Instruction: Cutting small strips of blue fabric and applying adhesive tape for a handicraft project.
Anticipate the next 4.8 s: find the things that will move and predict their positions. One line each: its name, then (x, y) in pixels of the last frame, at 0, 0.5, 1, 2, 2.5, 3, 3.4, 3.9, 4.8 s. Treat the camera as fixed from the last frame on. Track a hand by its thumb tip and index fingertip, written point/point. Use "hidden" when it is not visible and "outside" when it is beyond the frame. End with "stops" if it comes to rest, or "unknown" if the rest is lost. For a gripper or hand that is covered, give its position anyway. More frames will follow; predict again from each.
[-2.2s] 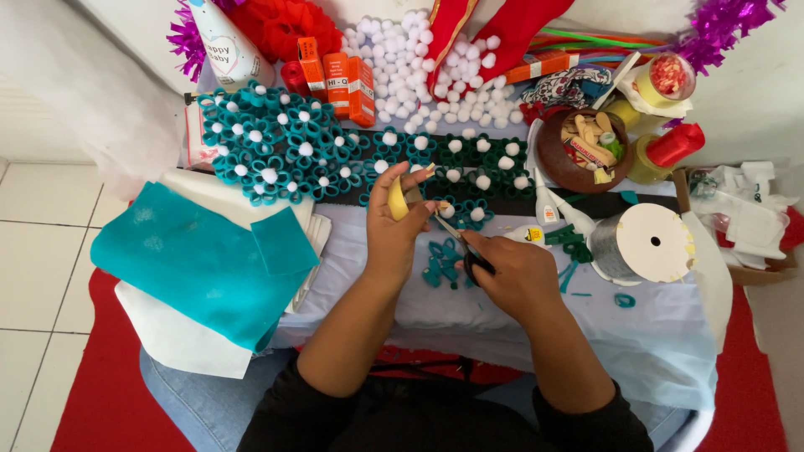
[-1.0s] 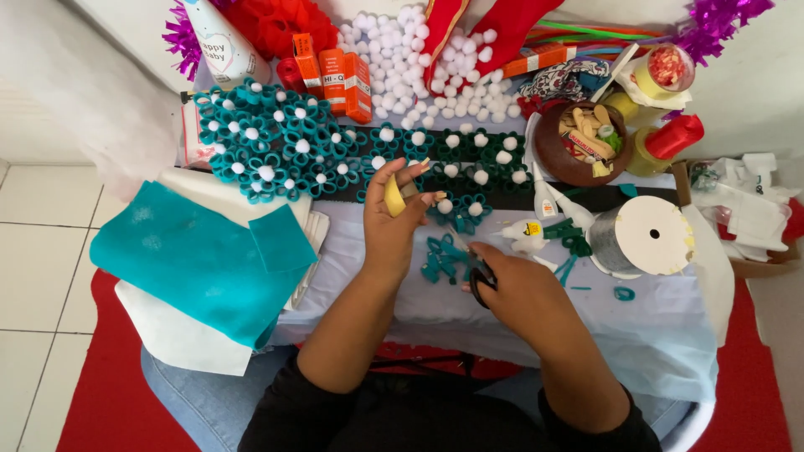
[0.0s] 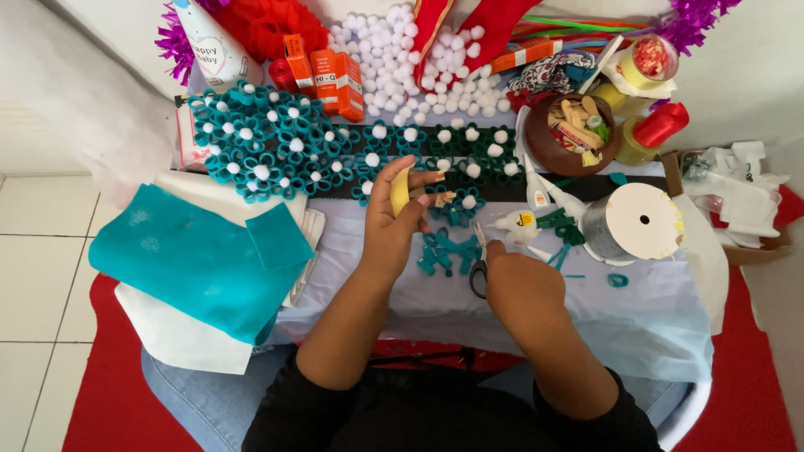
black-handled scissors: (481, 264) (481, 263) (486, 267) (481, 281) stops
roll of yellowish tape: (402, 192) (367, 211) (374, 212) (348, 246) stops
small teal fabric strip: hidden hidden hidden (463, 255) (454, 252) (469, 244) (467, 241) (464, 242) (479, 241)
left hand: (423, 198)/(411, 158) (418, 241)/(415, 187) (398, 239)/(398, 195) (400, 267)/(408, 222) (439, 222)/(445, 189) (463, 239)/(460, 199) (461, 235)/(457, 198) (460, 234)/(455, 197) (469, 254)/(480, 215)
right hand: (503, 274)/(498, 256) (502, 280)/(497, 259) (502, 284)/(501, 264) (468, 258)/(471, 247) (464, 247)/(461, 239) (472, 240)/(476, 232) (476, 243)/(484, 229) (469, 247)/(480, 228) (485, 233)/(488, 234)

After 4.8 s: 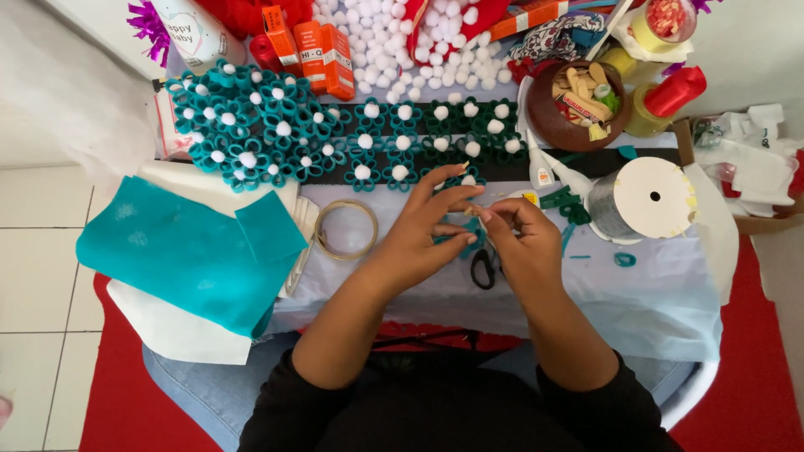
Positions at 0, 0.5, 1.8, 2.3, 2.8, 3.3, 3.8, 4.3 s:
small teal fabric strip: (480, 217) (488, 223) (475, 222) (474, 223) (472, 221) (466, 218) (466, 224) (467, 231)
left hand: (469, 233)/(480, 190) (479, 229)/(484, 195) (463, 214)/(449, 178) (466, 218)/(455, 182) (468, 221)/(462, 189) (469, 220)/(464, 193) (466, 221)/(471, 196) (462, 226)/(482, 199)
right hand: (487, 209)/(490, 210) (494, 217)/(493, 225) (482, 226)/(486, 222) (479, 222)/(481, 223) (482, 220)/(486, 218) (478, 224)/(479, 220) (478, 224)/(476, 223) (473, 232)/(471, 233)

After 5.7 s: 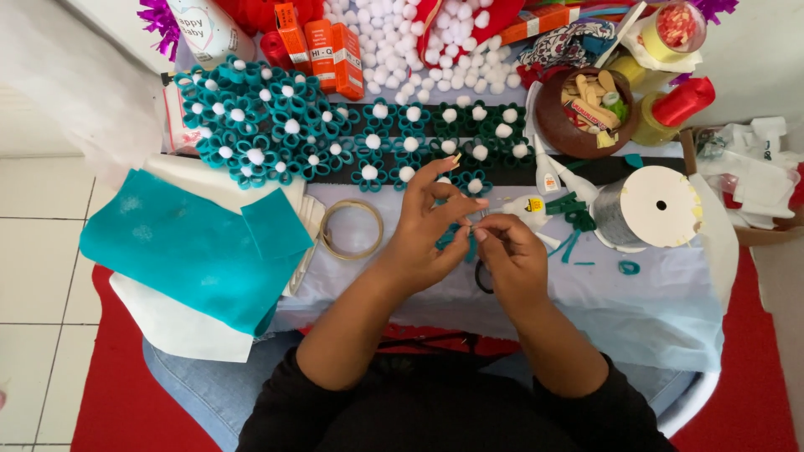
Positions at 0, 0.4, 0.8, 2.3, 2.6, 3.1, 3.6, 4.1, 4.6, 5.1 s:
small teal fabric strip: (472, 226) (482, 230) (482, 236) (452, 217) hidden hidden hidden hidden hidden hidden
small teal fabric strip: hidden hidden hidden (471, 226) (483, 219) (485, 214) (482, 220) stops
left hand: (466, 221)/(483, 201) (469, 228)/(493, 217) (478, 233)/(491, 216) (423, 192)/(435, 170) (480, 220)/(488, 191) (477, 220)/(484, 191) (476, 220)/(481, 186) (468, 210)/(457, 176) (475, 216)/(468, 184) (468, 211)/(463, 181)
right hand: (481, 228)/(476, 227) (476, 226)/(483, 241) (484, 231)/(471, 255) (472, 227)/(468, 224) (494, 223)/(490, 226) (499, 224)/(493, 229) (491, 222)/(484, 222) (485, 222)/(483, 210) stops

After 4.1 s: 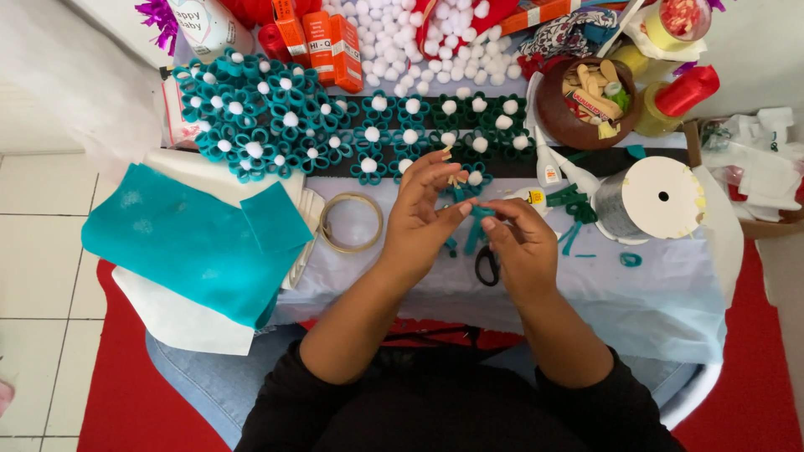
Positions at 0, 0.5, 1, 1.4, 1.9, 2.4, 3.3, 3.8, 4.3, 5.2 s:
small teal fabric strip: (480, 210) (483, 217) (479, 213) (480, 214) (490, 219) (494, 219) (483, 226) stops
left hand: (468, 205)/(457, 171) (475, 211)/(467, 179) (468, 205)/(462, 176) (477, 213)/(469, 179) (486, 231)/(489, 194) (487, 231)/(501, 200) (476, 223)/(469, 177) (474, 214)/(464, 170) (471, 212)/(458, 170) (474, 219)/(462, 172)
right hand: (485, 217)/(483, 205) (480, 219)/(485, 215) (485, 218)/(486, 210) (490, 215)/(488, 212) (497, 209)/(492, 205) (497, 211)/(497, 213) (486, 223)/(487, 231) (477, 221)/(484, 212) (488, 221)/(487, 226) (486, 220)/(487, 213)

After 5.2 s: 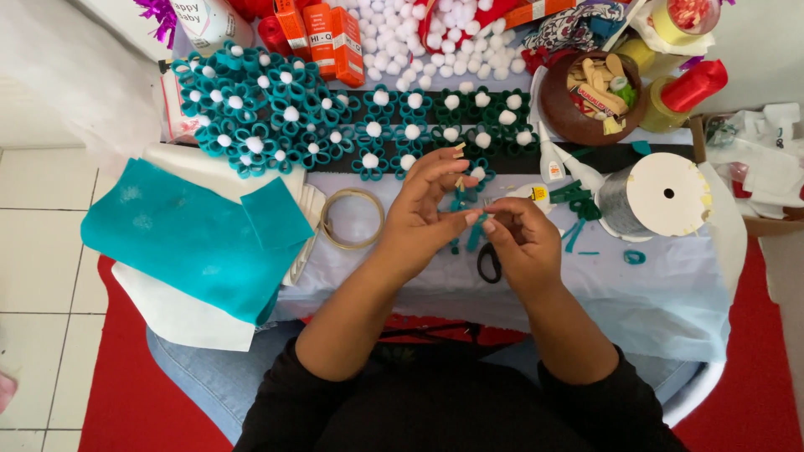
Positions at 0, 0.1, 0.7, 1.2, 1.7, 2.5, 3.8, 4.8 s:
small teal fabric strip: (482, 218) (481, 217) (477, 225) (480, 219) (480, 220) (480, 218) (455, 210) hidden
left hand: (475, 215)/(463, 167) (475, 210)/(463, 169) (476, 216)/(473, 177) (473, 212)/(475, 182) (476, 213)/(482, 190) (470, 212)/(467, 178) (433, 195)/(436, 163) (444, 211)/(451, 193)
right hand: (488, 216)/(489, 209) (479, 222)/(483, 211) (473, 226)/(477, 226) (481, 221)/(481, 218) (486, 220)/(481, 220) (485, 222)/(484, 215) (463, 217)/(467, 212) (487, 216)/(480, 207)

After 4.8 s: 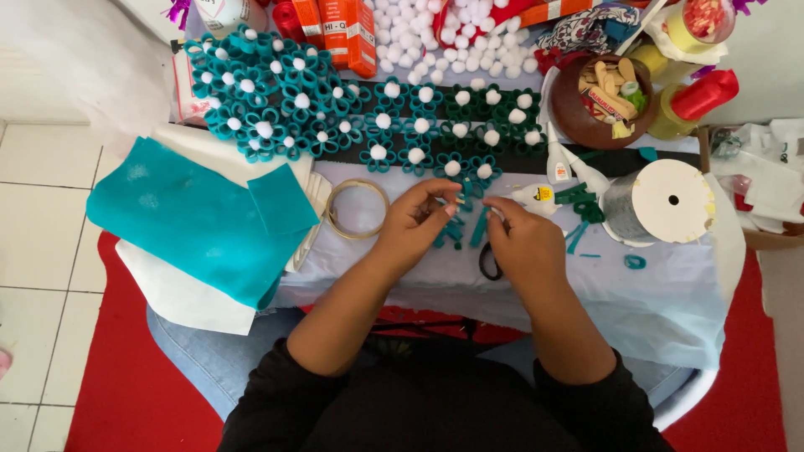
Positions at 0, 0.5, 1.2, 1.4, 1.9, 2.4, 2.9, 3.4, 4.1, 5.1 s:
small teal fabric strip: (479, 229) (480, 231) (471, 219) (474, 222) (460, 213) (463, 212) (454, 214) (461, 215) (450, 210) (462, 210)
left hand: (451, 205)/(459, 187) (452, 204)/(461, 186) (464, 219)/(462, 184) (464, 224)/(462, 184) (464, 224)/(459, 181) (457, 215)/(455, 177) (442, 201)/(447, 171) (460, 221)/(461, 184) (445, 205)/(441, 172) (459, 217)/(454, 184)
right hand: (494, 212)/(486, 203) (489, 222)/(493, 215) (490, 206)/(492, 203) (487, 206)/(488, 205) (482, 209)/(484, 208) (486, 208)/(487, 206) (478, 210)/(480, 212) (481, 204)/(483, 208) (454, 218)/(455, 219) (473, 215)/(479, 210)

